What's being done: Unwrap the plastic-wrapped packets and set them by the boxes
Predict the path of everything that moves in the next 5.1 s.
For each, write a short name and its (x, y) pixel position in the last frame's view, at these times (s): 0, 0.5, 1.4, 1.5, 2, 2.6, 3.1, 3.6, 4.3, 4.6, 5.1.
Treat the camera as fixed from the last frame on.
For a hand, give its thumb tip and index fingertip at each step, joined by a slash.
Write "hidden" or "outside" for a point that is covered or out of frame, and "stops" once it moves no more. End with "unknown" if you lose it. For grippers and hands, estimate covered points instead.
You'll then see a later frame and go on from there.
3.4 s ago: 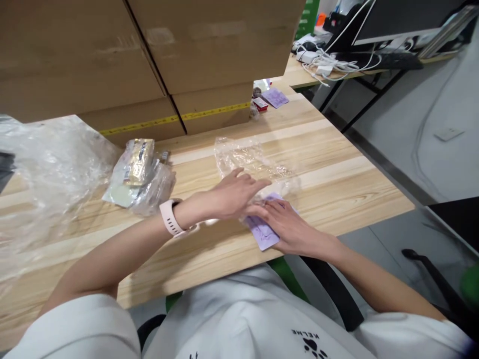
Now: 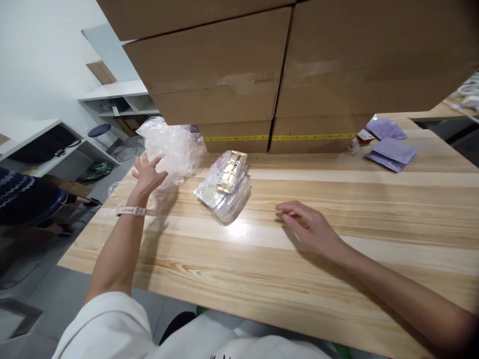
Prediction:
gold foil packet: (232, 172) (234, 166) (309, 229) (305, 226) (320, 243) (315, 238) (320, 232) (313, 227) (314, 223) (303, 206) (314, 211)
clear plastic wrap sheet: (232, 172) (234, 168) (308, 233) (310, 238) (321, 274) (330, 234) (328, 232) (319, 221) (313, 216) (314, 220) (306, 229)
left hand: (168, 171)/(165, 160) (233, 182)/(232, 156) (296, 205)/(313, 210) (289, 203)/(308, 206) (318, 216)/(325, 230) (303, 232)/(308, 219) (298, 232)/(298, 236) (287, 201)/(285, 197) (299, 235)/(296, 238) (294, 242)/(294, 244) (288, 248)/(286, 250)
right hand: (285, 215)/(276, 212) (238, 169)/(233, 157) (331, 244)/(328, 245) (341, 265)/(339, 269) (338, 251)/(329, 239) (400, 223)/(411, 208) (352, 235)/(341, 236) (362, 216)/(352, 209) (319, 229)/(310, 212) (317, 213)/(314, 207) (315, 232)/(316, 230)

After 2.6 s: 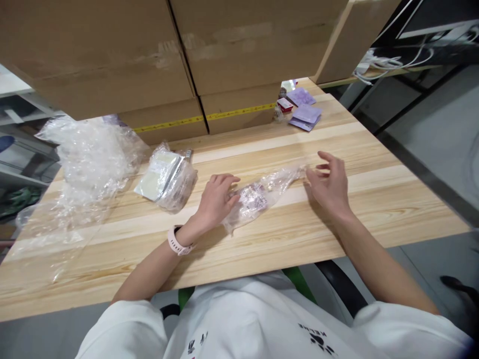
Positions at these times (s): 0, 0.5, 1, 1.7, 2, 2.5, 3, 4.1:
gold foil packet: (251, 200) (253, 194) (249, 192) (251, 188) (242, 177) (247, 178) (248, 187) (242, 193)
clear plastic wrap sheet: (262, 193) (260, 192) (254, 186) (251, 183) (252, 186) (245, 196) (272, 195) (269, 215)
left hand: (241, 199)/(243, 186) (236, 200)/(237, 203) (225, 176)/(223, 173) (242, 202)/(241, 206) (235, 209)/(237, 211) (232, 216)/(232, 218) (207, 204)/(206, 211) (240, 273)/(249, 260)
right hand: (302, 170)/(309, 157) (276, 189)/(272, 193) (280, 172)/(276, 169) (257, 192)/(248, 181) (252, 180)/(253, 176) (252, 195)/(254, 194) (290, 153)/(296, 156) (233, 215)/(227, 204)

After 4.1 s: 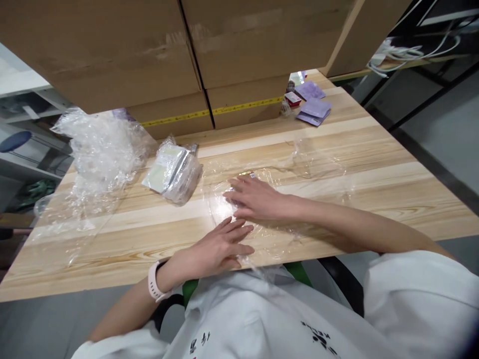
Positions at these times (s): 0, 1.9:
gold foil packet: (247, 187) (337, 117)
clear plastic wrap sheet: (273, 209) (254, 216)
left hand: (243, 265)/(253, 253) (230, 194)/(203, 204)
right hand: (237, 208)/(231, 197) (327, 108)/(322, 113)

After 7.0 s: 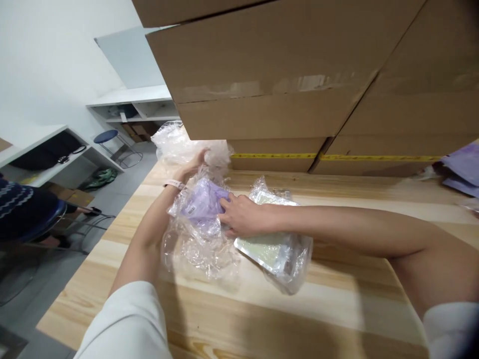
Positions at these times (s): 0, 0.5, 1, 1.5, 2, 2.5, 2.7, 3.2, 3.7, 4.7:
clear plastic wrap sheet: (204, 251) (204, 251) (204, 251) (204, 251) (204, 251) (267, 322) (243, 320) (169, 157) (211, 165) hidden
plastic-wrapped purple packets: (204, 201) (203, 204) (203, 205) (225, 216) (283, 220) stops
green and silver foil packets: (269, 237) (269, 237) (269, 237) (269, 237) (379, 273) (387, 264) (387, 264) (387, 264) (387, 264) (401, 258)
clear plastic wrap sheet: (269, 237) (269, 237) (269, 237) (269, 237) (379, 273) (387, 264) (387, 264) (387, 264) (387, 264) (401, 258)
clear plastic-wrapped bundle: (298, 264) (298, 264) (298, 264) (298, 264) (298, 264) (298, 264) (298, 264) (298, 264) (298, 264) (385, 294)
right hand: (224, 231)/(224, 221) (225, 231)/(224, 222) (225, 231)/(223, 222) (250, 239)/(246, 231) (347, 267)/(321, 241) outside/(285, 342) (302, 357)/(268, 291) outside/(292, 335) outside (419, 305)/(440, 258)

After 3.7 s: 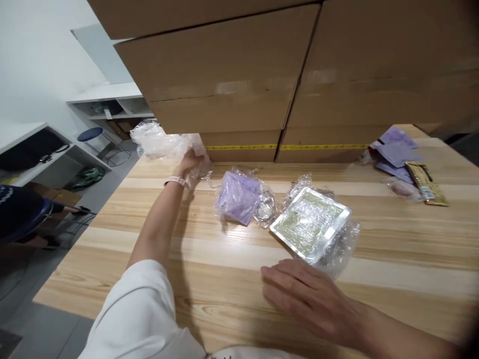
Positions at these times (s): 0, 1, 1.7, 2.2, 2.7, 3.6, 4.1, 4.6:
green and silver foil packets: (311, 225) (320, 219) (278, 215) (295, 269) (303, 270) (273, 267) (292, 284) (299, 287)
clear plastic wrap sheet: (311, 225) (321, 219) (280, 216) (296, 276) (292, 281) (265, 275) (337, 308) (300, 292)
clear plastic-wrapped bundle: (341, 249) (329, 259) (323, 221) (342, 216) stops
left hand: (202, 160)/(194, 149) (328, 255)/(316, 202) (272, 225)/(272, 204) (286, 271)/(290, 239) (274, 279)/(274, 293) (263, 293)/(276, 251) (257, 284)/(283, 255) (256, 272)/(297, 260)
right hand: (288, 300)/(267, 291) (329, 251)/(342, 216) (312, 246)/(311, 225) (319, 263)/(303, 238) (314, 265)/(306, 247) (284, 291)/(269, 271) outside (336, 303)/(324, 275)

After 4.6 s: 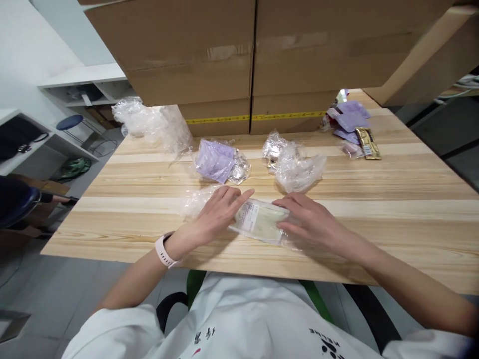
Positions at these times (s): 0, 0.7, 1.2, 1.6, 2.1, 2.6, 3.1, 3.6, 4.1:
green and silver foil packets: (260, 220) (251, 221) (253, 223) (247, 221) (239, 216) (252, 230) (245, 226) stops
clear plastic wrap sheet: (258, 220) (255, 224) (263, 242) (264, 251) (261, 245) (285, 241) (263, 248) (269, 242) (269, 242)
left hand: (227, 212)/(253, 195) (229, 240)/(243, 232) (259, 251)/(249, 222) (253, 242)/(237, 200) (236, 237)/(213, 202) (240, 245)/(263, 222) (190, 268)/(193, 258) (235, 233)/(238, 205) (226, 203)/(234, 192)
right hand: (280, 220)/(274, 206) (268, 238)/(263, 216) (271, 225)/(277, 233) (264, 245)/(259, 236) (285, 233)/(294, 236) (312, 224)/(312, 207) (287, 219)/(279, 207) (255, 250)/(242, 228) (257, 251)/(243, 228)

